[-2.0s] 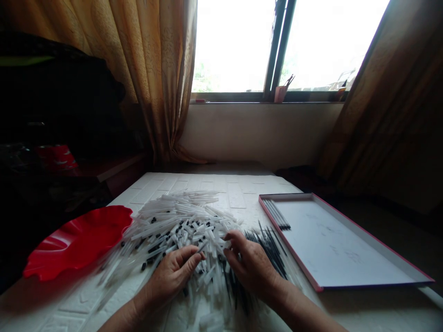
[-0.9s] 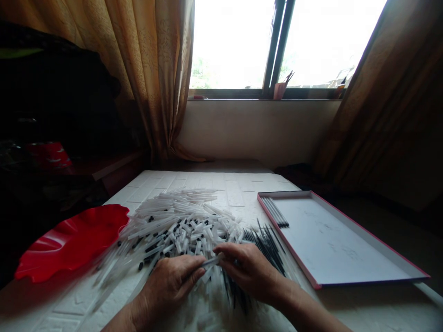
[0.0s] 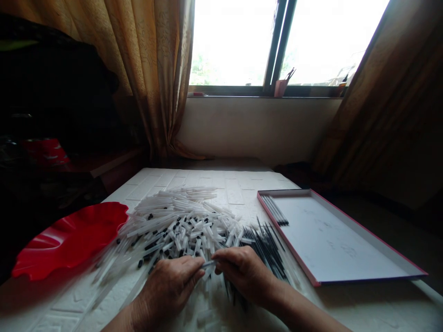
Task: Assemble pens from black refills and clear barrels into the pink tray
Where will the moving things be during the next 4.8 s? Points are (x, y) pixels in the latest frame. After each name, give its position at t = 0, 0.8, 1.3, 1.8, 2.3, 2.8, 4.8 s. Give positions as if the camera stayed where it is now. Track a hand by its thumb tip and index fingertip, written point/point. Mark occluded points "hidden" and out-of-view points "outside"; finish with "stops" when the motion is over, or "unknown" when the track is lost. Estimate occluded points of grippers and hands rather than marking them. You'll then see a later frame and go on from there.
clear pen with black refill: (208, 264) (208, 263) (209, 251) (211, 265) (210, 266) (211, 245) hidden
left hand: (201, 272)/(205, 268) (201, 270)/(206, 266) (200, 260)/(209, 258) (201, 271)/(205, 271) (202, 272)/(205, 272) (195, 259)/(199, 248) (192, 253)/(194, 247)
right hand: (214, 263)/(209, 268) (215, 262)/(210, 268) (218, 257)/(212, 248) (220, 269)/(227, 281) (218, 271)/(227, 279) (225, 239)/(225, 242) unknown

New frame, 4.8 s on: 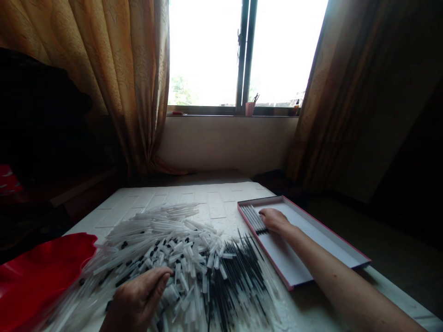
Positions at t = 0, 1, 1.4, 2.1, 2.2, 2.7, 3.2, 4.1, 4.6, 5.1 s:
clear pen barrel: hidden hidden hidden hidden hidden (155, 266) (176, 266) (187, 285) stops
black pen refill: hidden hidden hidden hidden hidden hidden hidden (223, 247) (221, 250) (204, 271)
left hand: (169, 282)/(172, 274) (139, 255)/(145, 247) (120, 256)/(128, 251) (136, 241)/(139, 243) (143, 242)/(149, 248) (159, 257)/(165, 269) (169, 276)/(174, 280) (176, 295)/(180, 302) (175, 297)/(181, 300) (180, 297)/(185, 305)

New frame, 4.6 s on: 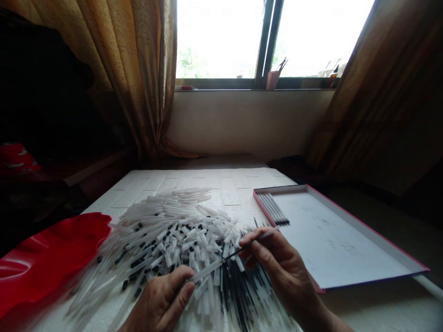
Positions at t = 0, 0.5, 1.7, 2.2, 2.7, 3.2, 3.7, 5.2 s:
clear pen barrel: (201, 275) (202, 278) (191, 262) (192, 262) (192, 261) (193, 258) (191, 258) (189, 254)
black pen refill: (244, 248) (222, 267) hidden hidden hidden hidden hidden hidden
left hand: (189, 287)/(195, 289) (194, 289)/(200, 296) (183, 274)/(189, 274) (184, 274)/(189, 272) (184, 274)/(189, 271) (183, 271)/(189, 272) (181, 271)/(187, 271) (180, 268)/(185, 268)
right hand: (254, 241)/(250, 242) (231, 273)/(222, 252) (218, 266)/(220, 272) (213, 266)/(212, 271) (211, 258)/(210, 266) (214, 253)/(210, 260) (230, 252)/(222, 252) (216, 242)/(220, 240)

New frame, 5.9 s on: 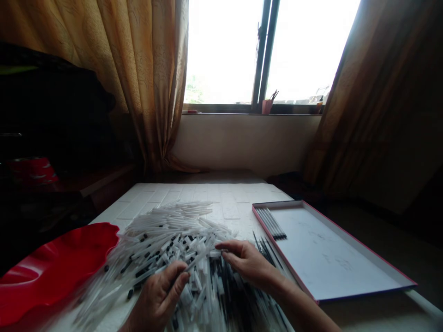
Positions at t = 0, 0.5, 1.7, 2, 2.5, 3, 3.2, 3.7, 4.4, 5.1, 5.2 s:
clear pen barrel: (193, 263) (194, 263) (199, 271) (199, 271) (199, 271) (201, 277) (202, 282) (202, 276) (203, 279) stops
small black pen end cap: (222, 247) (222, 250) (218, 257) (217, 259) (215, 261) hidden hidden hidden hidden hidden hidden
left hand: (185, 276)/(189, 278) (185, 276)/(188, 278) (189, 283)/(194, 287) (189, 283)/(194, 286) (188, 283)/(194, 285) (191, 289)/(196, 290) (193, 292)/(198, 292) stops
right hand: (222, 257)/(215, 255) (222, 253)/(224, 252) (216, 254)/(217, 255) (215, 257)/(215, 258) (216, 261)/(211, 259) (219, 260)/(228, 274) (217, 261)/(237, 277) (223, 266)/(220, 270) (220, 258)/(229, 278) (221, 263)/(231, 280) (218, 262)/(236, 281)

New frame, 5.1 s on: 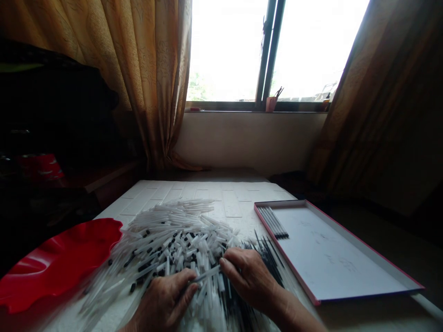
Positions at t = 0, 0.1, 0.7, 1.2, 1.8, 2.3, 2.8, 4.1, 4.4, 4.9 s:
clear pen barrel: (204, 276) (203, 276) (203, 271) (203, 273) (204, 256) (203, 256) (205, 252) (290, 214) (289, 220) (282, 221)
left hand: (193, 286)/(197, 288) (194, 285)/(197, 289) (191, 281)/(195, 287) (191, 283)/(196, 285) (184, 267)/(183, 275) (181, 266)/(182, 264) (177, 254)/(182, 256) (182, 265)/(186, 255) stops
right hand: (222, 259)/(232, 277) (219, 259)/(236, 278) (222, 263)/(219, 266) (221, 262)/(218, 267) (231, 246)/(229, 244) (228, 249)/(230, 247) (231, 246)/(230, 243) (296, 217)/(299, 215) (290, 225)/(292, 223) (283, 225)/(285, 222)

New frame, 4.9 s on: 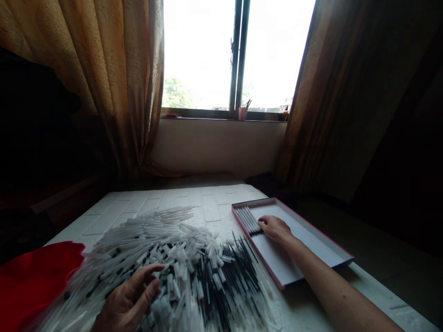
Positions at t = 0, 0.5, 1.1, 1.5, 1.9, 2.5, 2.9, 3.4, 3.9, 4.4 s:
clear pen barrel: hidden hidden hidden hidden hidden (142, 248) (138, 269) (135, 270) (178, 276) (178, 279)
black pen refill: hidden hidden hidden hidden hidden hidden hidden (228, 240) (224, 239) (207, 253)
left hand: (159, 280)/(163, 270) (156, 277)/(161, 268) (124, 259)/(130, 252) (111, 266)/(119, 261) (113, 269)/(118, 268) (127, 259)/(125, 251) (121, 258)/(121, 258) (129, 267)/(142, 259) (179, 279)/(188, 271) (179, 291)/(183, 275)
right hand: (258, 223)/(259, 220) (257, 223)/(258, 219) (248, 219)/(244, 216) (234, 233)/(229, 232) (237, 232)/(231, 231) (238, 236)/(232, 234) (236, 248)/(231, 248) (230, 238)/(223, 235) (210, 247)/(204, 253) (184, 270)/(178, 279)

